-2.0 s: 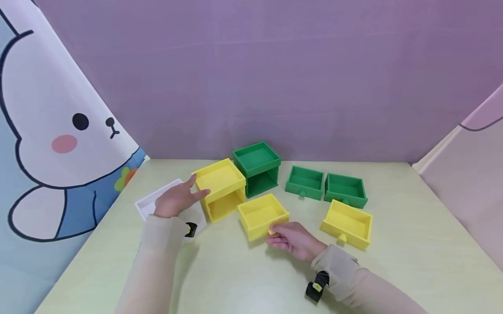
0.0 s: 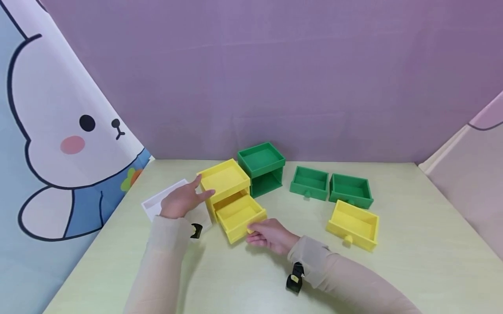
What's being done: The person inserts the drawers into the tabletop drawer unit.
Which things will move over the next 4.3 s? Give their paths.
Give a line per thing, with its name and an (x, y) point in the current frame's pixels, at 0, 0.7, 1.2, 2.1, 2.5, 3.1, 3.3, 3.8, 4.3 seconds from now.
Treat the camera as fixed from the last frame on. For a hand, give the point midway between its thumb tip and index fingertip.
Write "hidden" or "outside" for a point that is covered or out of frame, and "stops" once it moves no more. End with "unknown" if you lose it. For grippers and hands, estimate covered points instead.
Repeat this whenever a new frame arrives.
right hand: (246, 230) (241, 229) (240, 229) (242, 229) (245, 230) (242, 225) (242, 223) (240, 221) (239, 219)

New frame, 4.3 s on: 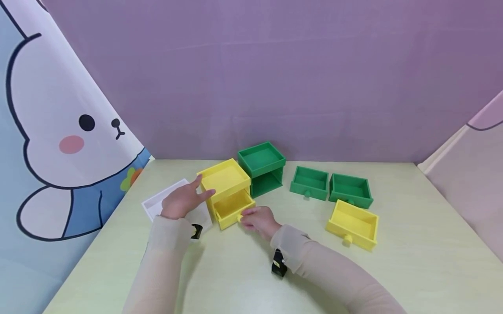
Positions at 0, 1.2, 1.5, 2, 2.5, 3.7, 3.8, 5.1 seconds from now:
right hand: (239, 219) (236, 214) (235, 213) (235, 211) (245, 213) (304, 245) (310, 248) (353, 243)

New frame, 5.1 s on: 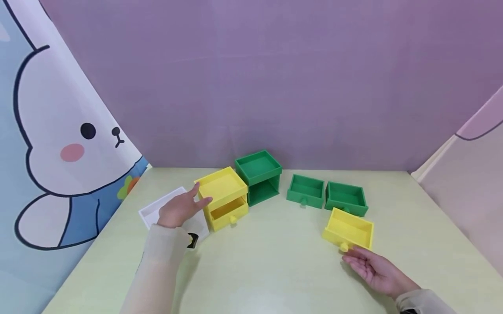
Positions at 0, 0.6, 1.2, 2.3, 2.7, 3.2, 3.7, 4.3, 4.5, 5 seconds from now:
yellow plastic drawer: (349, 231) (349, 230) (347, 228) (306, 226) (285, 227) (263, 226) (245, 223) (236, 219) stops
right hand: (349, 248) (342, 245) (341, 242) (310, 240) (291, 241) (269, 241) (250, 238) (241, 233) (241, 232) (243, 229)

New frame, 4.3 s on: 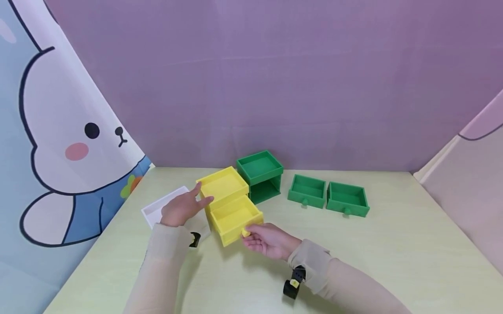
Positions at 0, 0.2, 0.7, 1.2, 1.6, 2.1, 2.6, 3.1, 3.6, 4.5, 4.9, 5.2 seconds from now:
yellow plastic drawer: (237, 219) (237, 218) (237, 217) (238, 217) (237, 216) (236, 215) (236, 215) (236, 213) (234, 211) stops
right hand: (242, 233) (242, 231) (244, 228) (244, 227) (241, 227) (239, 228) (242, 227) (242, 222) (239, 218) (237, 215) (236, 212) (235, 211)

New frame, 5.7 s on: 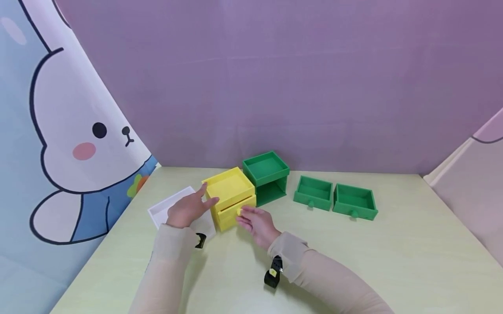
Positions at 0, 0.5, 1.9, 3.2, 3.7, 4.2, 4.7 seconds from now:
yellow plastic drawer: (236, 209) (236, 209) (246, 203) stops
green plastic drawer: (314, 193) (314, 193) (314, 193) (314, 194) (317, 200) (304, 211) (287, 213)
left hand: (209, 193) (210, 192) (247, 169) (251, 172) (253, 177) stops
right hand: (239, 210) (238, 209) (314, 204) (313, 200) (320, 205) (310, 219) (294, 222)

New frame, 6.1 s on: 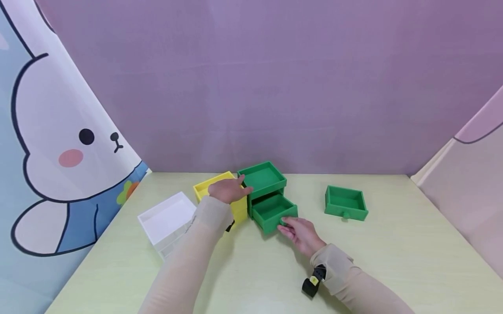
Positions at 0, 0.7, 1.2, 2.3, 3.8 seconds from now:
green plastic drawer: (274, 213) (274, 213) (274, 213) (269, 207) (267, 206)
right hand: (280, 220) (284, 222) (284, 224) (274, 214) (270, 210)

